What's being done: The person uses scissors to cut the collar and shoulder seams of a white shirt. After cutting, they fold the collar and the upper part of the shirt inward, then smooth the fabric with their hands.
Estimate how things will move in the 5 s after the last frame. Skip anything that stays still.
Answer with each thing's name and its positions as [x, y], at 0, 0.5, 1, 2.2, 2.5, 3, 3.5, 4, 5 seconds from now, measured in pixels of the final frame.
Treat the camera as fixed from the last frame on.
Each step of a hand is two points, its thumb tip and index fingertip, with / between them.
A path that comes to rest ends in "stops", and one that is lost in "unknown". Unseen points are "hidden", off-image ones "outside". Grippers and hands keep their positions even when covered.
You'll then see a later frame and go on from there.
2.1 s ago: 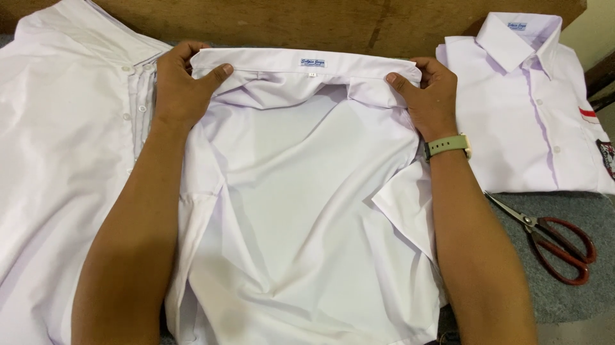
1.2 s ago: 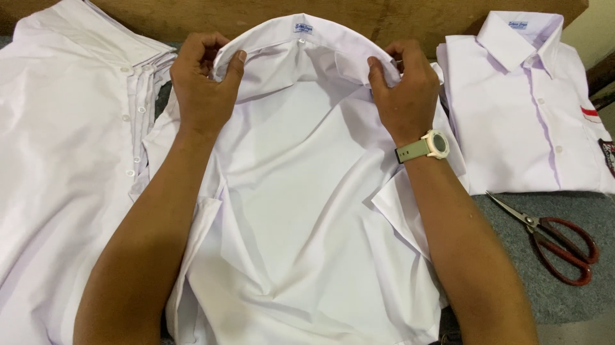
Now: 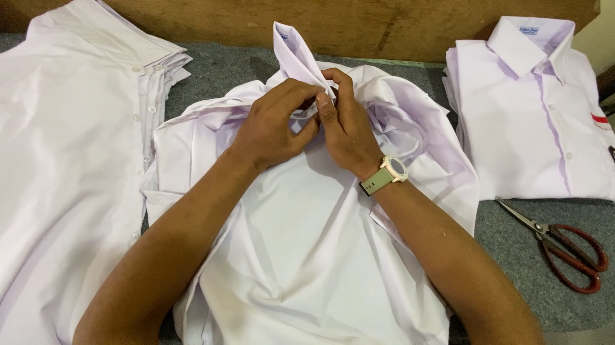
left hand: [320, 112]/[323, 96] [261, 55]/[247, 36] [246, 70]/[256, 65] [232, 65]/[249, 83] [242, 79]/[250, 77] [266, 92]/[236, 57] [231, 78]/[215, 56] [236, 79]/[251, 48] [248, 63]/[253, 79]
right hand: [324, 94]/[321, 77] [308, 119]/[300, 86] [292, 129]/[291, 107] [308, 140]/[296, 125] [302, 148]/[293, 130] [303, 139]/[294, 121] [299, 144]/[290, 127] [306, 126]/[301, 125] [304, 121]/[306, 140]

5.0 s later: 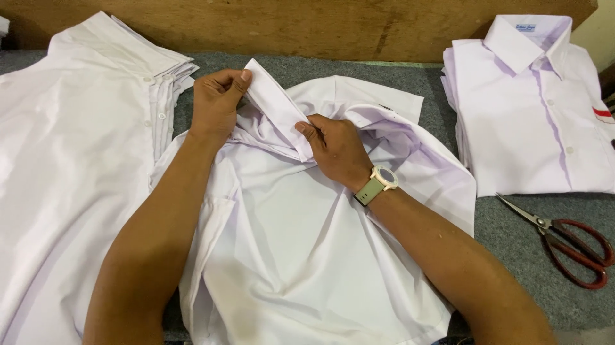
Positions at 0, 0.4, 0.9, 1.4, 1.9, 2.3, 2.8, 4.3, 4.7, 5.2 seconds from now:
white collared shirt: [316, 201] [315, 202] [316, 201] [316, 202] [312, 199] [311, 197] [311, 198] [319, 179] stops
left hand: [250, 70]/[255, 85] [268, 85]/[269, 87] [278, 79]/[266, 106] [199, 40]/[204, 80] [244, 48]/[261, 91] [230, 40]/[222, 94] [183, 27]/[213, 77] [213, 33]/[209, 13] [178, 29]/[182, 16] [171, 34]/[167, 23]
right hand: [304, 123]/[307, 141] [302, 125]/[308, 146] [279, 120]/[297, 123] [271, 140]/[301, 155] [277, 139]/[310, 154] [271, 153]/[311, 155] [284, 166]/[289, 126] [452, 45]/[441, 40] [475, 69]/[468, 70] [404, 67]/[404, 71]

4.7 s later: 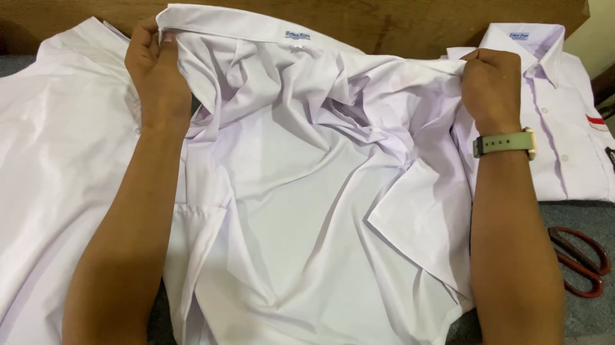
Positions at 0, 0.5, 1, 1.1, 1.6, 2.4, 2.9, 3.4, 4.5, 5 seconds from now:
white collared shirt: [315, 190] [317, 189] [315, 187] [314, 187] [316, 188] [315, 187] [313, 192] [308, 210] stops
left hand: [170, 36]/[174, 22] [162, 41]/[158, 29] [202, 34]/[189, 10] [202, 40]/[192, 5] [219, 41]/[207, 13] [209, 33]/[202, 13] [269, 56]/[259, 18] [300, 118]/[290, 89] [311, 125]/[303, 119] [295, 121]/[294, 115]
right hand: [470, 78]/[463, 79] [399, 76]/[399, 80] [450, 33]/[473, 17] [454, 26]/[467, 8] [427, 51]/[435, 43] [433, 37]/[448, 29] [391, 47]/[405, 48] [311, 128]/[318, 104] [320, 120]/[311, 115] [317, 126]/[315, 125]

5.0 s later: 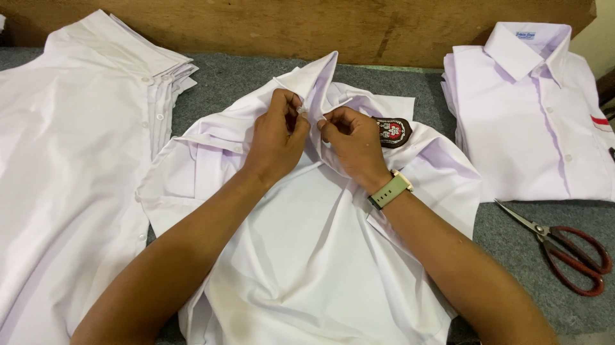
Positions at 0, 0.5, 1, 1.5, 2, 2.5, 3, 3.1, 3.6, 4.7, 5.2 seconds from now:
left hand: [301, 117]/[299, 111] [318, 123]/[313, 113] [318, 123]/[314, 115] [315, 122]/[313, 115] [313, 119]/[309, 116] [312, 118]/[309, 115] [313, 117]/[308, 116] [310, 114]/[306, 111] [303, 126]/[303, 120] [309, 117]/[305, 108] [309, 120]/[306, 113]
right hand: [322, 122]/[320, 121] [319, 127]/[319, 128] [324, 128]/[321, 129] [324, 128]/[321, 130] [316, 131]/[311, 131] [317, 124]/[315, 130] [322, 125]/[317, 131] [322, 121]/[319, 127] [328, 119]/[326, 111] stops

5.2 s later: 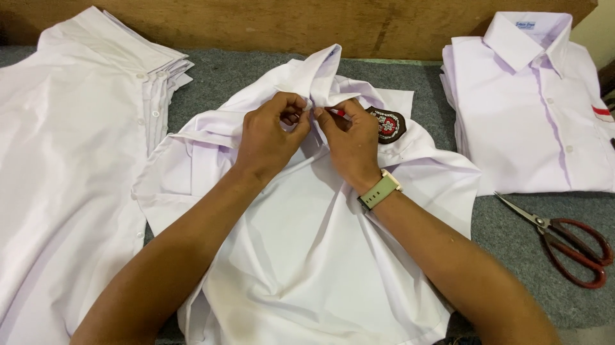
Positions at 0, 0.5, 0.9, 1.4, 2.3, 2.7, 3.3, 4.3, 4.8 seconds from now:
left hand: [306, 115]/[303, 107] [307, 114]/[309, 108] [303, 111]/[307, 105] [311, 109]/[310, 100] [306, 105]/[310, 98] [311, 105]/[313, 105] [303, 102]/[311, 114] [302, 110]/[291, 94] [313, 102]/[302, 85]
right hand: [321, 111]/[321, 107] [318, 113]/[318, 107] [316, 115]/[314, 108] [313, 112]/[317, 109] [312, 108]/[312, 103] [313, 111]/[311, 109] [304, 115]/[306, 110] [340, 104]/[335, 104] [331, 101]/[337, 112]

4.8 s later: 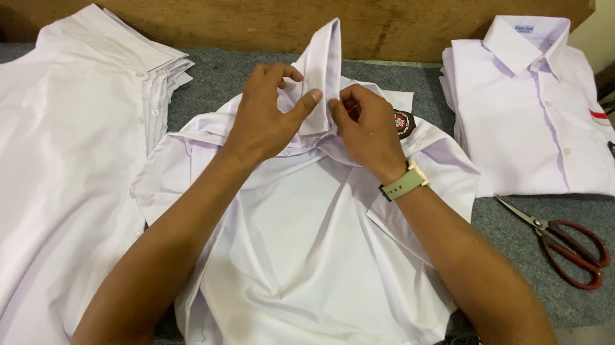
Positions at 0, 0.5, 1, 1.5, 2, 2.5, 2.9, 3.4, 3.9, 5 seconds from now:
left hand: [315, 102]/[304, 85] [292, 106]/[285, 94] [284, 90]/[280, 79] [268, 84]/[279, 78] [270, 92]/[283, 84] [330, 124]/[317, 109] [319, 124]/[307, 135] [310, 137]/[307, 126] [306, 138]/[291, 134] [308, 87]/[294, 59]
right hand: [332, 101]/[338, 113] [348, 106]/[358, 89] [360, 100]/[353, 85] [367, 93]/[358, 82] [363, 103]/[345, 83] [364, 91]/[374, 111] [355, 89]/[357, 95] [323, 125]/[320, 115] [315, 130]/[319, 128] [313, 130]/[324, 127]

